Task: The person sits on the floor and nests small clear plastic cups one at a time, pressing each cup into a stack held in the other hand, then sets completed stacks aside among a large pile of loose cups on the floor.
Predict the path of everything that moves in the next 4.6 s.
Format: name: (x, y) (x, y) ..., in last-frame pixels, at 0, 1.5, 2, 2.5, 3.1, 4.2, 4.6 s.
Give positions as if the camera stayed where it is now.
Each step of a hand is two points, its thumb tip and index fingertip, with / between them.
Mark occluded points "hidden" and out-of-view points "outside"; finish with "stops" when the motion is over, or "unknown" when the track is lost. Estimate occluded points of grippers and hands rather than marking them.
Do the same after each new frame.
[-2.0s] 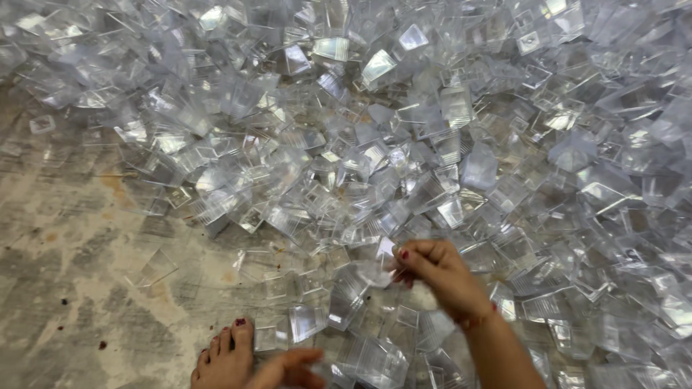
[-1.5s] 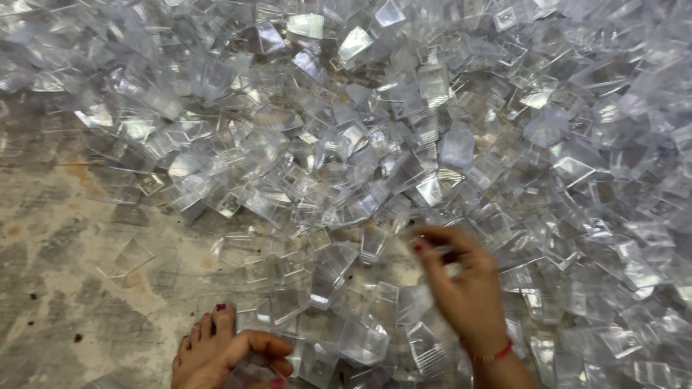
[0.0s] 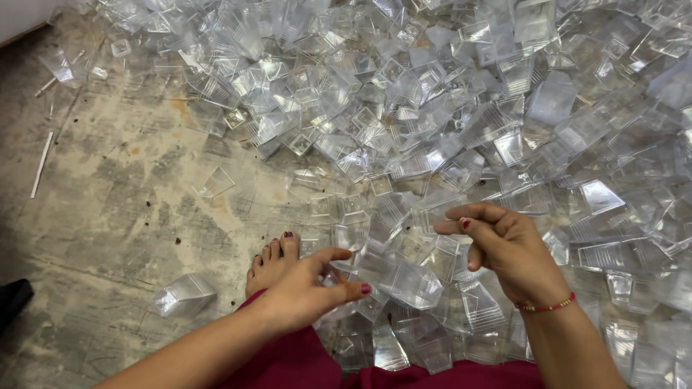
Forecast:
stack of clear plastic cups: (333, 303) (346, 273) (331, 275) (352, 274) (337, 274) (337, 278) (340, 270)
clear plastic cup: hidden (395, 217) (395, 217) (403, 219) (422, 212) (404, 238) (364, 263)
left hand: (360, 297)/(342, 261) (365, 278)/(363, 222) (322, 228)/(352, 244) (330, 241)/(364, 235) (326, 239)/(355, 247) (353, 283)/(354, 237) (364, 296)/(365, 235)
right hand: (465, 223)/(450, 216) (385, 281)/(368, 270) (410, 231)/(421, 219) (405, 248)/(414, 242) (452, 224)/(455, 216) (435, 247)/(431, 233) (397, 286)/(403, 278)

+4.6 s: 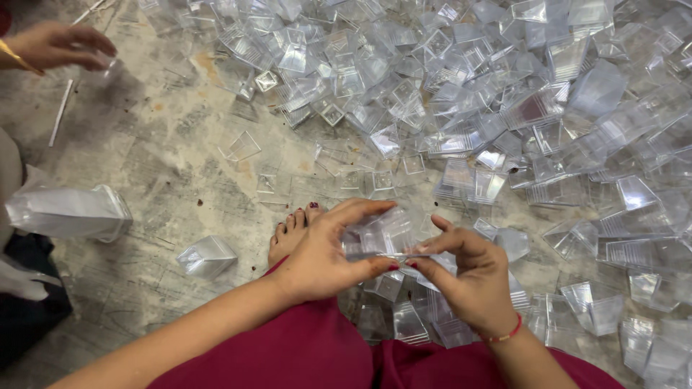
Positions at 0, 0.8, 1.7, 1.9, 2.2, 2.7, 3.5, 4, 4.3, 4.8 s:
stack of clear plastic cups: (365, 240) (381, 255) (324, 288) (273, 267) (175, 278) (196, 255) (210, 213) (243, 198) (279, 199) (245, 230)
clear plastic cup: (394, 233) (421, 253) (503, 221) (440, 232) (378, 251) (399, 253) hidden hidden hidden hidden
left hand: (389, 267)/(393, 207) (397, 287)/(404, 223) (332, 244)/(349, 247) (269, 233)/(283, 227) (201, 254)/(190, 231) (237, 234)/(231, 214) (226, 173)/(247, 184) (253, 162)/(268, 172) (294, 164)/(307, 172) (261, 195)/(275, 202)
right hand: (418, 262)/(426, 255) (428, 280)/(440, 273) (529, 234)/(492, 217) (448, 243)/(457, 213) (378, 270)/(389, 216) (396, 264)/(399, 211) (309, 202)/(298, 178) (413, 184)/(431, 156) (355, 157)/(382, 124) (374, 180)/(398, 173)

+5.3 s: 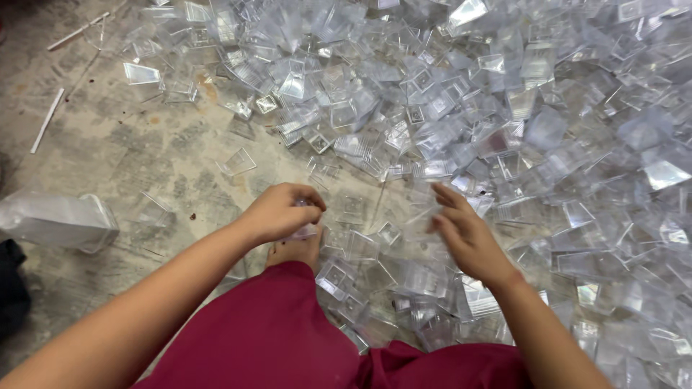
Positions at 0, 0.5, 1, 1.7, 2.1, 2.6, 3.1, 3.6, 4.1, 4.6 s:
stack of clear plastic cups: (305, 221) (331, 250) (359, 281) hidden hidden (471, 313) (440, 373) (447, 374) (423, 338) (440, 350)
clear plastic cup: hidden (462, 270) (416, 270) (474, 279) (562, 282) (651, 326) outside outside outside hidden
left hand: (321, 214)/(327, 207) (367, 210)/(352, 189) (396, 282)/(391, 270) (343, 153)/(338, 148) (470, 336)/(465, 318) (568, 381)/(558, 266) outside/(549, 368) (562, 357)/(530, 362) (523, 280)/(493, 321) (482, 328)/(489, 305)
right hand: (437, 223)/(430, 232) (487, 273)/(475, 268) (416, 280)/(422, 249) (503, 282)/(474, 258) (585, 304)/(617, 267) (689, 341)/outside outside/(553, 378) outside outside outside

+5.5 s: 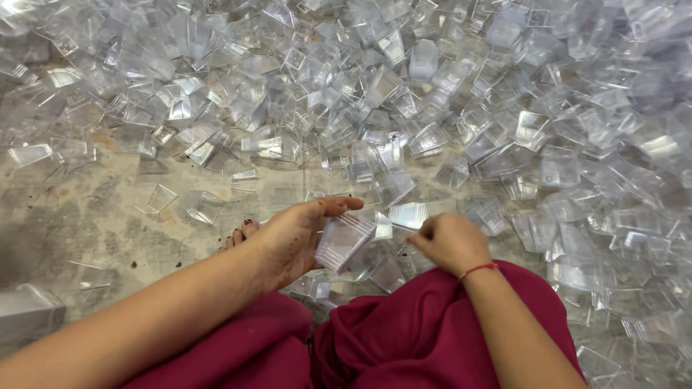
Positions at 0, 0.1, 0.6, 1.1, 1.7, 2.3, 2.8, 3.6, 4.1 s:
stack of clear plastic cups: (344, 242) (339, 243) (341, 247) (321, 256) (330, 276) (327, 270) hidden hidden hidden
clear plastic cup: hidden hidden hidden (391, 223) (369, 254) (558, 291) (487, 284) (422, 276) (420, 275)
left hand: (335, 210)/(361, 206) (331, 216)/(354, 208) (334, 232)/(339, 200) (338, 221)/(344, 224) (355, 235)/(368, 250) (354, 238)/(358, 245) (364, 244)/(376, 236) (385, 238)/(382, 231) (412, 276)/(409, 264)
right hand: (408, 240)/(422, 242) (398, 251)/(414, 251) (378, 239)/(387, 231) (418, 213)/(411, 216) (401, 249)/(392, 241) (607, 287)/(565, 265) (518, 274)/(497, 269) (407, 276)/(425, 230) (401, 285)/(438, 232)

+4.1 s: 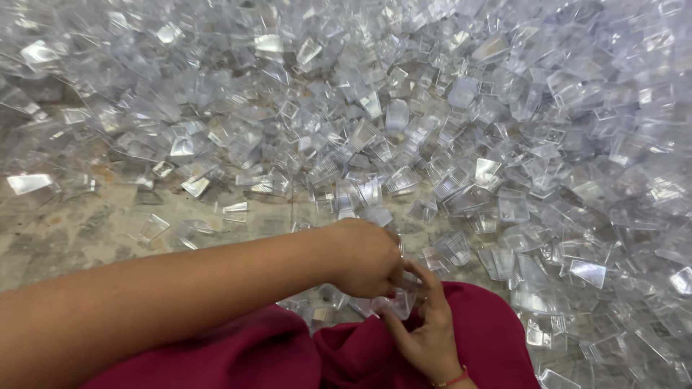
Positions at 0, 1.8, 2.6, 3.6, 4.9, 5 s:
stack of clear plastic cups: hidden (352, 269) (334, 280) (315, 275) (309, 277) (310, 279)
left hand: (390, 296)/(388, 287) (364, 199)/(378, 230) (336, 241)/(356, 233) (327, 274)/(332, 244) (308, 251)/(324, 248) (312, 255)/(322, 253)
right hand: (381, 309)/(412, 259) outside (456, 249)/(456, 244) (380, 264)/(369, 249) (382, 263)/(368, 260) (380, 262)/(367, 259)

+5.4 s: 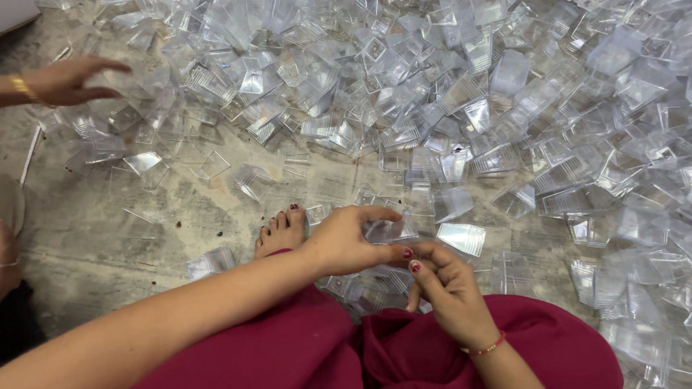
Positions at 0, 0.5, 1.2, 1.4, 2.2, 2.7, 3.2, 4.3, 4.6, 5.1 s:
stack of clear plastic cups: (387, 229) (391, 230) (393, 239) (391, 244) (373, 251) (390, 230) (187, 218) hidden hidden hidden
clear plastic cup: (402, 230) (411, 230) (432, 239) (408, 244) hidden hidden hidden hidden hidden hidden
left hand: (403, 256)/(397, 218) (409, 263)/(405, 212) (408, 262)/(424, 214) (402, 269)/(419, 213) (379, 226)/(388, 217) (405, 253)/(413, 206) (147, 188)/(185, 166) (287, 248)/(282, 222) (327, 254)/(319, 234) (382, 287)/(384, 261)
right hand: (416, 267)/(402, 254) (419, 266)/(407, 257) (447, 262)/(440, 258) (440, 261)/(414, 252) (487, 239)/(479, 235) (431, 247)/(417, 238) (488, 221)/(479, 212) (443, 239)/(441, 230) (449, 232)/(446, 223) (457, 252)/(454, 242)

